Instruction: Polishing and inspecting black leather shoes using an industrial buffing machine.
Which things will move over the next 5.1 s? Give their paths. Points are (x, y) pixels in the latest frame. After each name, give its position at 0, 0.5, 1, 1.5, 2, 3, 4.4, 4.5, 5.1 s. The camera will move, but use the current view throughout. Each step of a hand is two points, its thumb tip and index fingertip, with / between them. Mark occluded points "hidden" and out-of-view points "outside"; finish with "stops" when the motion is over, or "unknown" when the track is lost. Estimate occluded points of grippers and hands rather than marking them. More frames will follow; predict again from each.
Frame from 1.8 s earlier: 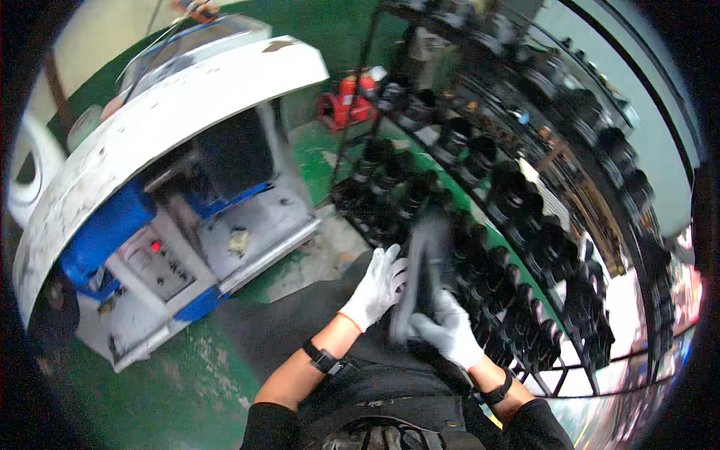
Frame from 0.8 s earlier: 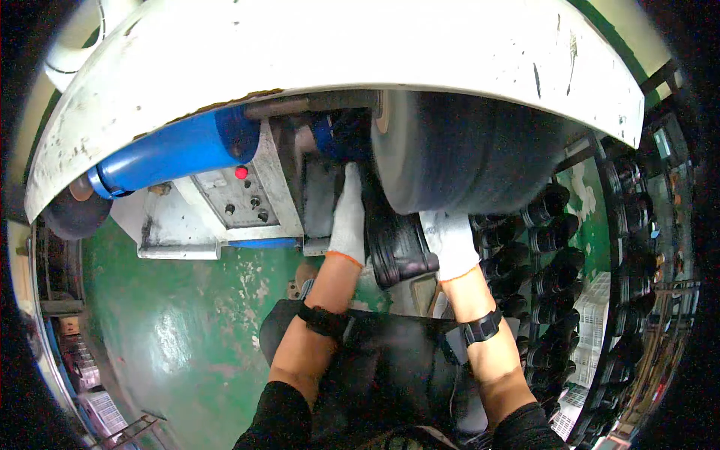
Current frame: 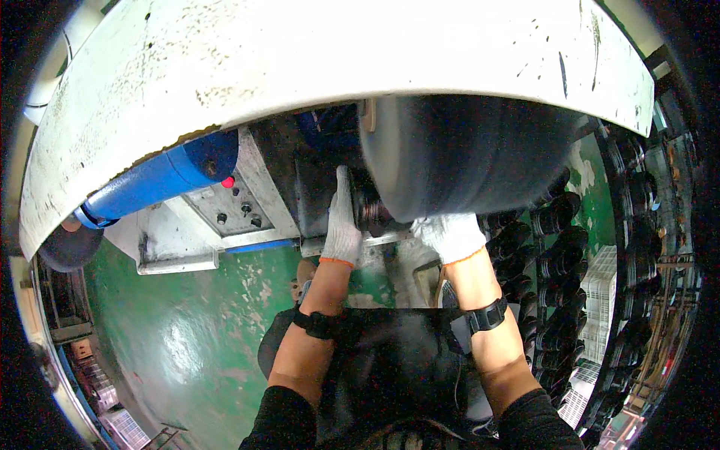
black leather shoe: (377, 208) (391, 247) (390, 231) (365, 206) (363, 198) (403, 218) hidden hidden hidden
left hand: (338, 167)/(361, 164) (342, 168)/(354, 166) (384, 169)/(404, 158) (334, 165)/(357, 144) (306, 157)/(334, 131) (364, 184)/(394, 169) (563, 404)/(561, 395) (562, 400)/(560, 393) (531, 370)/(535, 374)
right hand: (409, 198)/(413, 163) (429, 182)/(425, 162) (455, 203)/(452, 179) (428, 206)/(428, 175) (395, 196)/(403, 156) (424, 216)/(432, 191) unknown

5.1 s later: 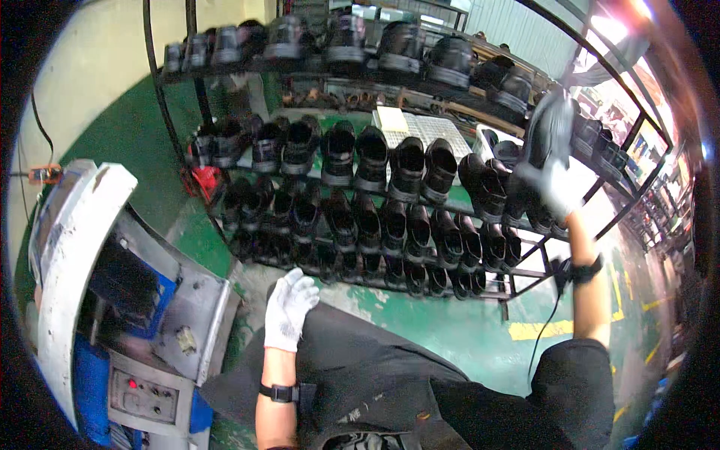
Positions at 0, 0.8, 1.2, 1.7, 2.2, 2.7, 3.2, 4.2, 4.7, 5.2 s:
black leather shoe: (544, 152) (184, 324) (169, 323) (161, 319) (166, 325) (182, 331) (185, 323) (191, 287) (165, 310) (172, 306)
left hand: (283, 278)/(301, 272) (170, 331)/(174, 306) (147, 323)/(158, 302) (141, 320)/(141, 309) (145, 330)/(160, 320) (149, 319)/(156, 315) (198, 307)/(174, 309) (169, 297)/(174, 283) (164, 323)/(165, 306) (169, 322)/(187, 290)
right hand: (525, 172)/(538, 167) (198, 287)/(185, 308) (171, 288)/(165, 299) (188, 294)/(177, 288) (181, 301)/(168, 294) (194, 284)/(180, 274) (197, 287)/(189, 275) (180, 263)/(175, 257) (178, 302)/(168, 291) (190, 322)/(186, 317)

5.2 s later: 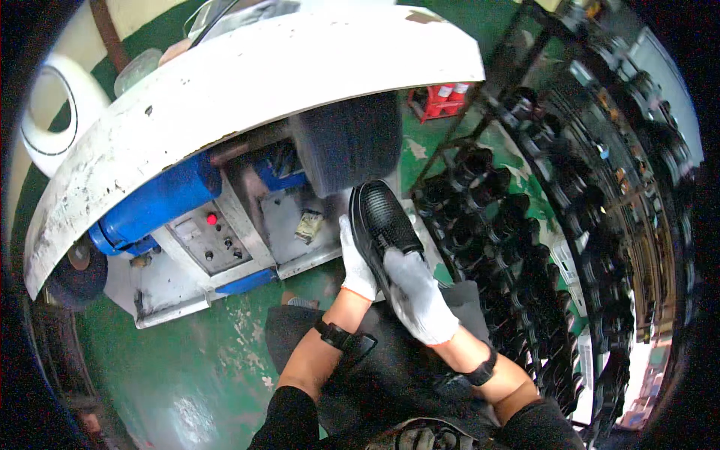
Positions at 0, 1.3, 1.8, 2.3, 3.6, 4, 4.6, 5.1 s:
black leather shoe: hidden hidden (565, 418) (415, 283) (329, 221) (334, 242) (343, 227) (333, 215)
left hand: (335, 219)/(385, 209) (557, 324)/(560, 330) (534, 328)/(541, 335) (377, 257)/(402, 242) (293, 188)/(314, 182) (286, 188)/(307, 184) (353, 217)/(338, 196) (304, 185)/(323, 171)

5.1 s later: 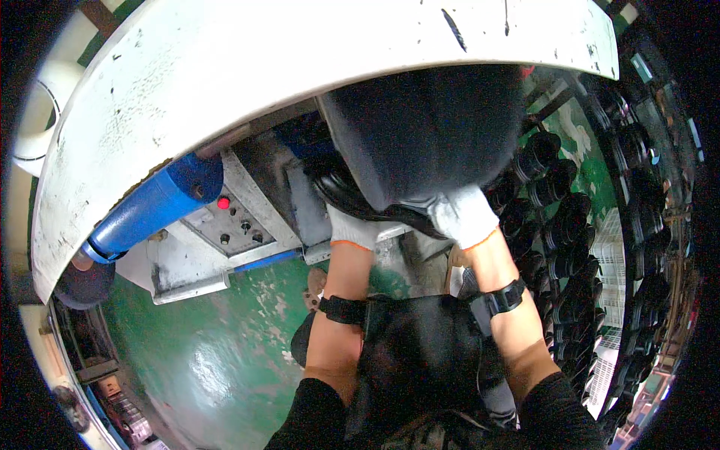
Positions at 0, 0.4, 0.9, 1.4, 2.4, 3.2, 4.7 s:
black leather shoe: (366, 205) (311, 196) (450, 220) (473, 193) (501, 267) hidden hidden
left hand: (328, 166)/(355, 146) (267, 176)/(288, 146) (377, 174)/(406, 151) (422, 156)/(407, 134) (286, 249)/(269, 223) (634, 370)/(645, 348) (570, 381)/(565, 381)
right hand: (432, 190)/(420, 169) (368, 196)/(363, 156) (450, 183)/(451, 170) (457, 169)/(460, 169) (433, 216)/(427, 207) outside unknown

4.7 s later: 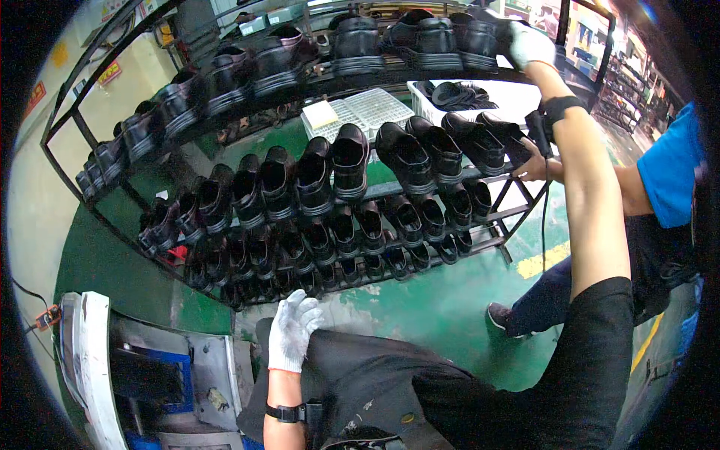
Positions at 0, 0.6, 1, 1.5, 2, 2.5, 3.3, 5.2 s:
black perforated leather shoe: (509, 43) (475, 209) (294, 332) (246, 352) (245, 363) (270, 337) (275, 331) (251, 339)
left hand: (278, 302)/(299, 293) (277, 306)/(295, 298) (253, 331)/(270, 298) (218, 363)/(230, 334) (216, 375)/(224, 347) (230, 340)/(240, 316) (243, 333)/(261, 308) (239, 348)/(278, 313)
right hand: (509, 35)/(507, 29) (469, 222)/(475, 216) (316, 366)/(313, 352) (278, 386)/(279, 374) (279, 396)/(275, 383) (284, 371)/(284, 355) (287, 361)/(276, 338) (293, 386)/(276, 360)

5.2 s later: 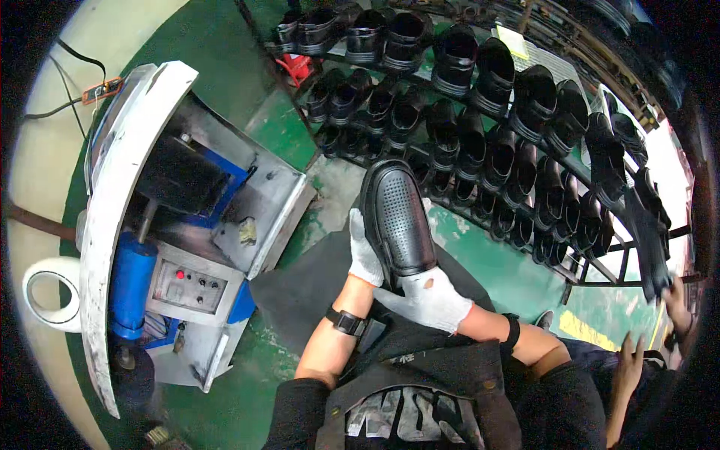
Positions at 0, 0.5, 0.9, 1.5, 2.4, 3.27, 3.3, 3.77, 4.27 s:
black perforated leather shoe: (398, 223) (374, 236) (336, 234) (250, 222) (250, 213) (232, 229) (231, 229) (232, 224) (239, 219)
left hand: (346, 210)/(408, 197) (320, 228)/(383, 202) (284, 234)/(332, 195) (217, 229)/(235, 202) (212, 212)/(221, 200) (228, 200)/(228, 195) (234, 201)/(231, 197) (215, 221)/(217, 206) (204, 222)/(210, 205)
right hand: (378, 290)/(381, 251) (360, 303)/(363, 264) (343, 253)/(333, 234) (247, 192)/(234, 203) (260, 193)/(255, 190) (250, 181)/(237, 173) (251, 180)/(237, 171) (243, 191)/(233, 183) (220, 193)/(212, 182)

